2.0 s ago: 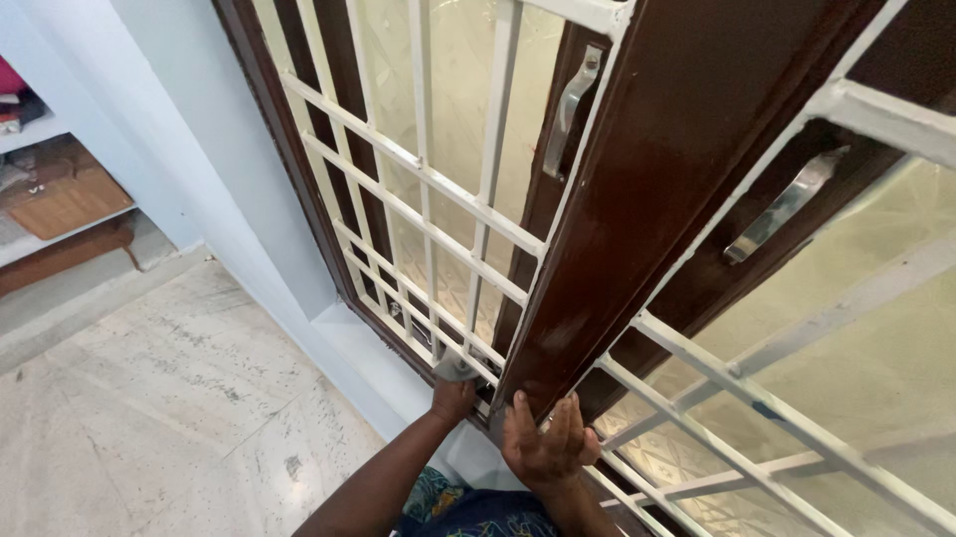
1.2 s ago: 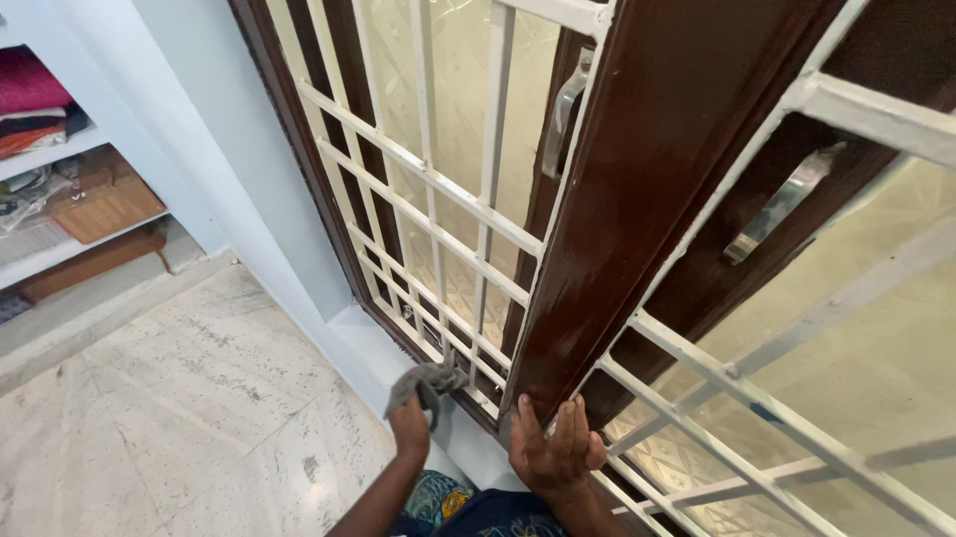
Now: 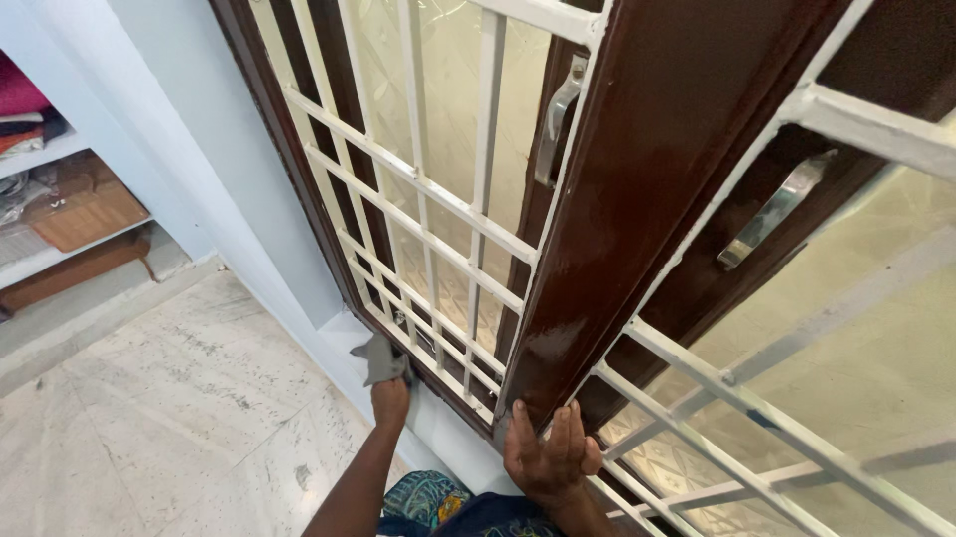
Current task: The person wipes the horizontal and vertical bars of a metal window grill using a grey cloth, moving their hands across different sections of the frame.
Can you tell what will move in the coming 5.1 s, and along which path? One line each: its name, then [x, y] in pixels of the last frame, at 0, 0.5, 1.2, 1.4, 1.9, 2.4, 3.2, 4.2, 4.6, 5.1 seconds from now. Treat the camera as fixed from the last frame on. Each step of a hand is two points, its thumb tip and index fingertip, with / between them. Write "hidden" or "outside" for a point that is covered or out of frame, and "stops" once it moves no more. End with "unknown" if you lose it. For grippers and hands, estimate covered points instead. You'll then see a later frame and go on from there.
grey cloth: [381, 359] [364, 292] [375, 318] [374, 319] [434, 377] [465, 406] [393, 341] [385, 329] [415, 361] [447, 389]
left hand: [404, 368]/[400, 358] [392, 285]/[393, 294] [392, 319]/[372, 304] [393, 317]/[375, 304] [453, 381]/[451, 378] [493, 414]/[501, 415] [406, 335]/[405, 337] [399, 318]/[369, 319] [433, 357]/[401, 346] [470, 383]/[436, 372]
right hand: [516, 419]/[521, 401] [523, 418]/[525, 403] [514, 418]/[517, 398] [512, 417]/[515, 397] [515, 416]/[516, 400] [517, 422]/[520, 399] [518, 427]/[528, 405] [514, 421]/[519, 409] [502, 403]/[512, 391] [506, 407]/[516, 390]

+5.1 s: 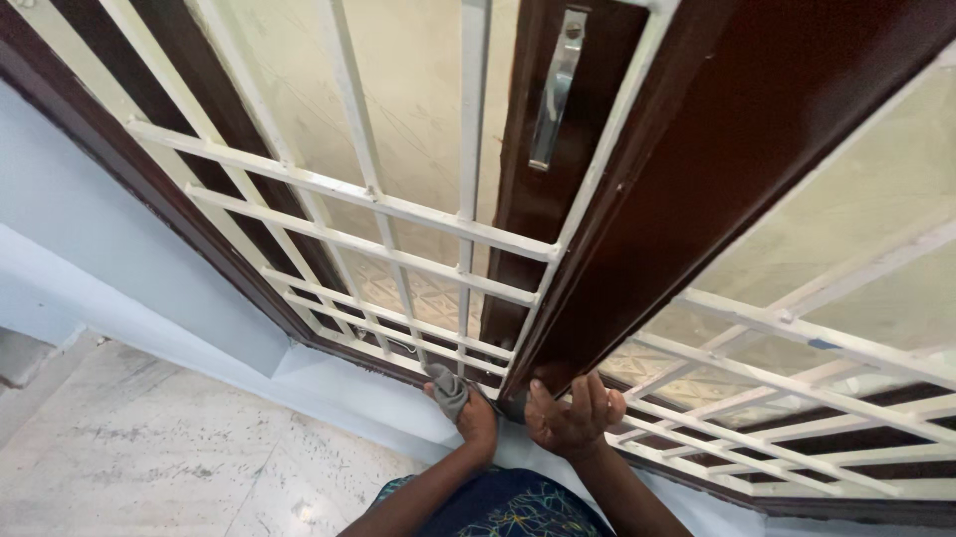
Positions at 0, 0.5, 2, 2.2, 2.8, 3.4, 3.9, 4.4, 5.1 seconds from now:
grey cloth: [448, 392] [476, 412] [527, 415] [542, 462] [546, 419] [606, 376] [708, 463] [855, 523] [672, 461]
left hand: [469, 378]/[430, 380] [495, 406]/[508, 405] [467, 468]/[473, 461] [463, 454]/[468, 447] [458, 449]/[467, 441] [522, 436]/[525, 419] [654, 424]/[659, 391] [651, 424]/[647, 395] [541, 495]/[545, 473]
right hand: [533, 399]/[539, 380] [562, 475]/[551, 458] [542, 445]/[536, 428] [556, 472]/[542, 459] [552, 419]/[555, 408] [590, 420]/[594, 387] [709, 481]/[707, 472] [856, 527]/[852, 526] [669, 468]/[668, 458]

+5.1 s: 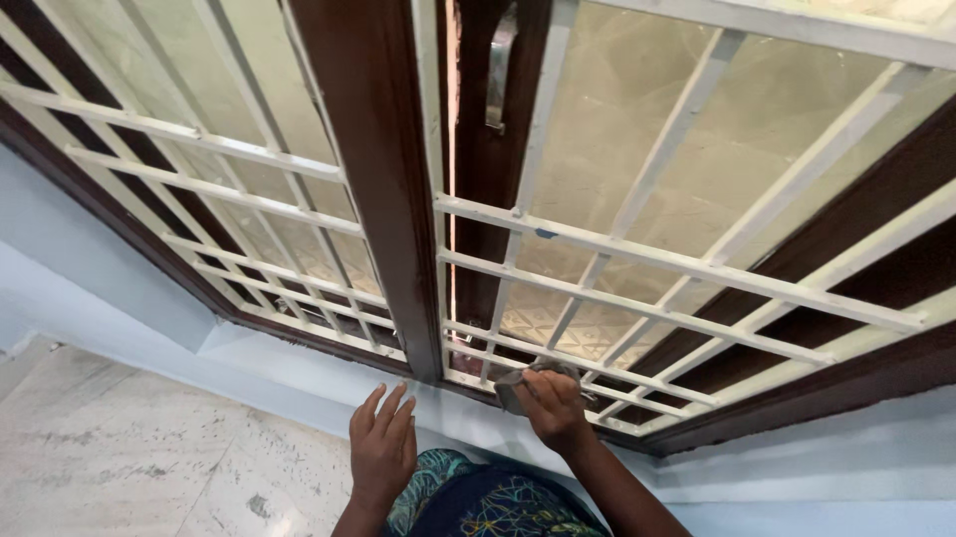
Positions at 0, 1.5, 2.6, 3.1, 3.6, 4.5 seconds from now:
grey cloth: [526, 383] [496, 423] [562, 400] [538, 409] [599, 413] [533, 440]
left hand: [409, 420]/[412, 401] [418, 433]/[422, 417] [501, 431]/[504, 423] [503, 434]/[507, 426] [506, 436]/[510, 429] [520, 438]/[530, 410]
right hand: [525, 390]/[521, 381] [508, 437]/[499, 431] [579, 418]/[568, 405] [549, 422]/[543, 409] [621, 425]/[613, 417] [555, 443]/[547, 415]

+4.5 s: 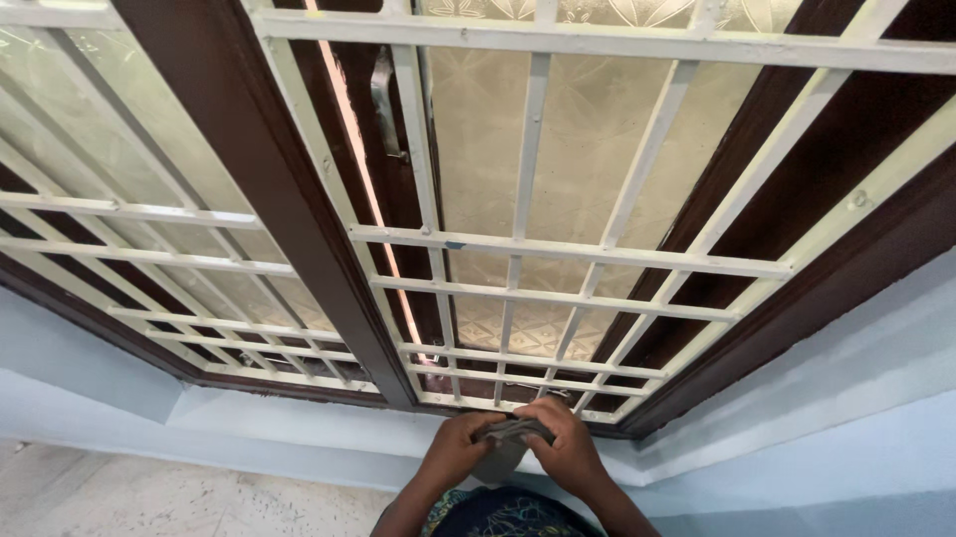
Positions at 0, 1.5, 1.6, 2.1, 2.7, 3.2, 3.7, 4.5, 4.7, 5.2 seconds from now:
grey cloth: [506, 445] [389, 471] [384, 469] [340, 447] [423, 263] [653, 281] [720, 291] [418, 271] [433, 262] [586, 272]
left hand: [496, 445]/[502, 416] [442, 426]/[445, 405] [436, 427]/[439, 414] [404, 392]/[395, 405] [496, 264]/[417, 211] [685, 307]/[682, 241] [746, 331]/[783, 287] [473, 273]/[433, 215] [490, 269]/[433, 213] [629, 299]/[617, 239]
right hand: [527, 443]/[514, 417] [449, 391]/[444, 376] [465, 394]/[454, 378] [611, 388]/[626, 376] [622, 372]/[664, 334] [627, 370]/[677, 333] [632, 368]/[665, 342] [668, 332]/[650, 351] [637, 361]/[655, 339] [631, 366]/[659, 342]

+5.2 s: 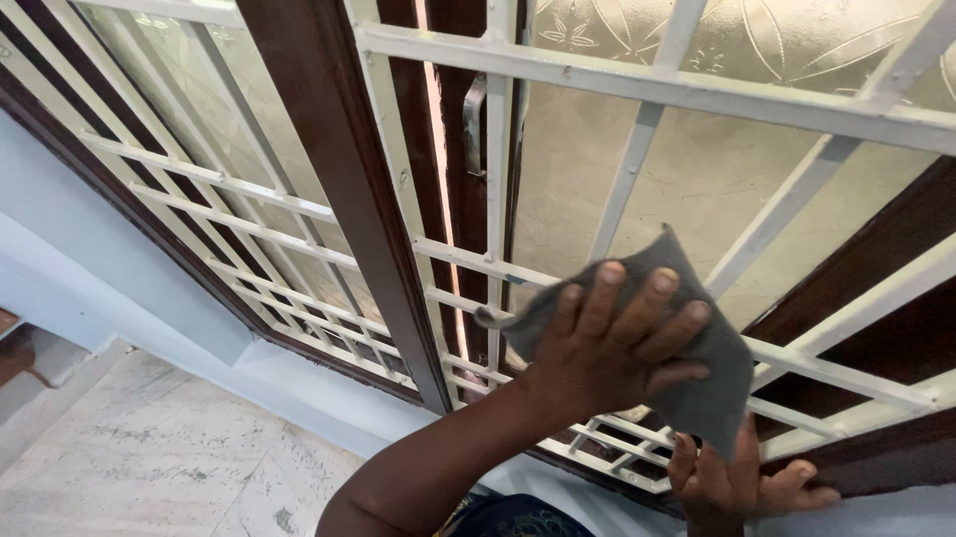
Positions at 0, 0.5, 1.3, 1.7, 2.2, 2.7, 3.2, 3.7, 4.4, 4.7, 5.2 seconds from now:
grey cloth: [650, 336] [816, 432] [586, 354] [504, 331] [514, 339] [575, 351] [586, 349] [541, 336] [551, 358] [547, 366] [651, 460]
left hand: [694, 376]/[694, 310] [828, 530]/[896, 414] [626, 374]/[650, 354] [535, 331]/[544, 310] [569, 365]/[539, 315] [629, 382]/[626, 347] [582, 378]/[596, 337] [537, 362]/[546, 326] [553, 393]/[551, 348] [550, 419]/[550, 371] [514, 401]/[506, 359]
right hand: [681, 440]/[720, 423] [687, 444]/[722, 424] [684, 432]/[719, 427] [690, 446]/[724, 430] [693, 461]/[744, 465] [696, 459]/[733, 451] [603, 472]/[610, 445] [554, 361]/[567, 333] [555, 368]/[553, 350] [551, 379]/[560, 370] [697, 445]/[701, 429]

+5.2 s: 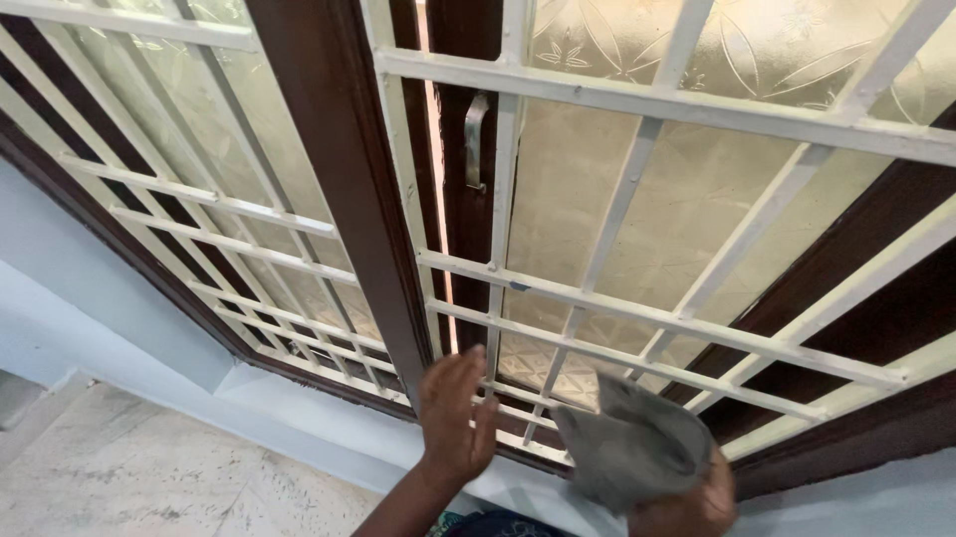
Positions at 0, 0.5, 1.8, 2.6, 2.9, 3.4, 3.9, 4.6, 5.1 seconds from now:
grey cloth: [635, 447] [620, 396] [583, 435] [656, 326] [514, 267] [567, 206] [551, 227] [531, 254] [600, 275]
left hand: [502, 399]/[492, 357] [503, 328]/[492, 312] [501, 333]/[487, 321] [504, 340]/[488, 326] [507, 344]/[493, 336] [499, 339]/[484, 324] stops
right hand: [677, 430]/[680, 414] [658, 387]/[654, 352] [580, 432]/[606, 407] [650, 286]/[729, 259] [441, 268]/[479, 204] [456, 251]/[392, 203] unknown

